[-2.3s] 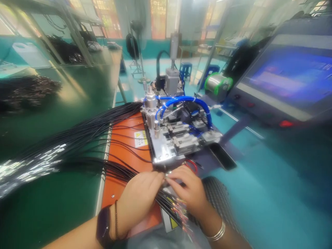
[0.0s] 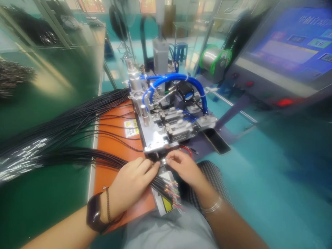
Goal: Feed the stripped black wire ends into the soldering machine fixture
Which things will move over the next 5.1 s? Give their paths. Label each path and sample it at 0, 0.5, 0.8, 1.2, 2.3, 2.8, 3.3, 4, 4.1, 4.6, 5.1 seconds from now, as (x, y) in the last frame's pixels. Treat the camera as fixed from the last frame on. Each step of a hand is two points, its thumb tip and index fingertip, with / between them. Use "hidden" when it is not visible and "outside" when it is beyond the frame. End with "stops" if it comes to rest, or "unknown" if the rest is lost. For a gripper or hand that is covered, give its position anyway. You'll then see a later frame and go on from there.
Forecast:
bundle of black wires with stripped ends: (103, 157) (103, 159) (103, 159) (102, 160) (96, 160) (95, 159) (103, 159) stops
left hand: (151, 171)/(159, 164) (147, 171)/(163, 161) (148, 171)/(164, 161) (151, 171)/(164, 162) (143, 177)/(150, 168) (148, 175)/(151, 172) (149, 186)/(158, 168) (148, 187)/(158, 170) (149, 186)/(159, 170) (148, 176)/(151, 174) (145, 183)/(158, 166)
right hand: (168, 160)/(168, 161) (167, 158)/(167, 160) (168, 158)/(168, 161) (167, 158)/(164, 158) (167, 190)/(155, 192) (163, 171)/(157, 170) (164, 166)/(158, 164) (167, 164)/(162, 162) (167, 165)/(162, 163) (166, 187)/(159, 169) (172, 166)/(167, 165)

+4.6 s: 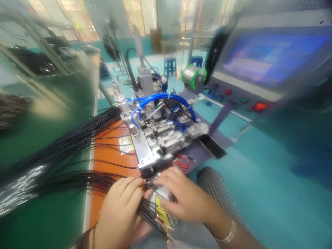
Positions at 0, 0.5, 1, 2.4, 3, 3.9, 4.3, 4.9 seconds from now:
bundle of black wires with stripped ends: (96, 182) (97, 183) (97, 182) (97, 182) (98, 182) (101, 175) stops
left hand: (143, 195)/(146, 192) (141, 203)/(152, 183) (150, 205)/(155, 186) (145, 199)/(153, 191) (143, 199)/(158, 181) (146, 188)/(158, 177) (146, 188)/(160, 177) (148, 187)/(161, 177)
right hand: (162, 204)/(153, 186) (166, 180)/(161, 181) (158, 188)/(155, 189) (156, 185)/(154, 190) (160, 181)/(161, 188) (165, 174)/(164, 178) stops

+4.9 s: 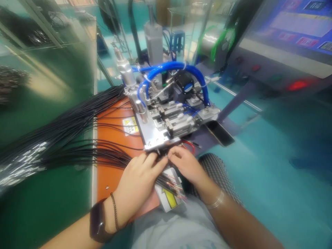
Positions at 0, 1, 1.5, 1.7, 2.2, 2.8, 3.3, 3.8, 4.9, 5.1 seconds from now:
bundle of black wires with stripped ends: (104, 154) (102, 161) (100, 163) (99, 154) (98, 158) (98, 160) (100, 160) stops
left hand: (154, 167)/(167, 159) (147, 186)/(154, 165) (149, 184)/(154, 168) (145, 173)/(151, 164) (152, 176)/(163, 163) (153, 171)/(158, 168) (152, 171)/(155, 173) (152, 172)/(155, 175) (153, 174)/(155, 177) (151, 175)/(156, 177)
right hand: (169, 156)/(169, 159) (170, 156)/(168, 157) (173, 174)/(164, 171) (170, 182)/(159, 185) (169, 172)/(158, 175) (168, 165)/(165, 165) (168, 163)/(165, 167) (165, 160)/(162, 164) (166, 163)/(163, 167) (166, 163)/(163, 166)

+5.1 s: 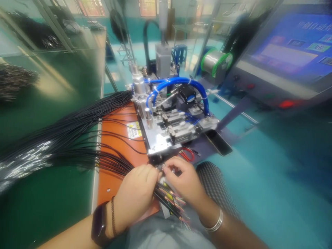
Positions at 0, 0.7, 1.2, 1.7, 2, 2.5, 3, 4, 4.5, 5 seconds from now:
bundle of black wires with stripped ends: (106, 161) (106, 161) (106, 160) (106, 161) (106, 160) (106, 160) (107, 158) (109, 153) stops
left hand: (153, 180)/(157, 182) (153, 179)/(156, 182) (154, 180)/(158, 183) (153, 181)/(158, 183) (153, 181)/(158, 183) (152, 181)/(157, 184) (153, 178)/(159, 177) (153, 171)/(163, 165) (153, 173)/(167, 165) (155, 172)/(168, 163)
right hand: (167, 168)/(164, 171) (168, 170)/(162, 169) (167, 171)/(160, 176) (168, 171)/(161, 173) (168, 171)/(162, 173) (166, 171)/(165, 175) (166, 170)/(166, 175) (171, 162)/(170, 162) stops

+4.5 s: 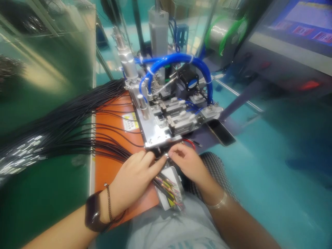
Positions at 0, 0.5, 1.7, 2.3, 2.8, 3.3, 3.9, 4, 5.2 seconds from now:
bundle of black wires with stripped ends: (102, 148) (102, 149) (100, 155) (96, 154) (95, 150) (94, 151) (94, 156) (94, 156) (96, 160)
left hand: (151, 167)/(166, 158) (153, 166)/(167, 156) (145, 183)/(152, 163) (145, 182)/(151, 168) (138, 170)/(149, 158) (136, 168)/(146, 159) (146, 175)/(158, 165) (147, 177)/(160, 163) (147, 174)/(152, 180)
right hand: (171, 154)/(170, 156) (172, 155)/(170, 157) (171, 154)/(172, 154) (168, 191)/(157, 191) (167, 181)/(156, 178) (169, 169)/(163, 169) (168, 169)/(159, 171) (169, 170)/(161, 174) (163, 169)/(158, 173)

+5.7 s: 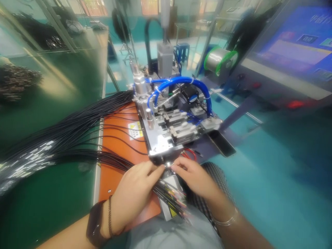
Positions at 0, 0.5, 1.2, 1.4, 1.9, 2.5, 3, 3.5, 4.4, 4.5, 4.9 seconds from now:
left hand: (148, 176)/(165, 167) (156, 176)/(169, 165) (154, 176)/(169, 165) (154, 176)/(169, 165) (149, 187)/(157, 172) (144, 177)/(152, 167) (152, 189)/(160, 171) (162, 192)/(161, 182) (160, 192)/(160, 171) (162, 195)/(160, 169) (161, 192)/(156, 182)
right hand: (172, 165)/(173, 172) (174, 165)/(174, 169) (172, 162)/(172, 165) (171, 161)/(171, 164) (171, 160)/(172, 163) (171, 191)/(160, 193) (167, 181)/(159, 179) (171, 169)/(164, 166) (171, 173)/(165, 172) (170, 182)/(164, 182) (166, 185)/(157, 182)

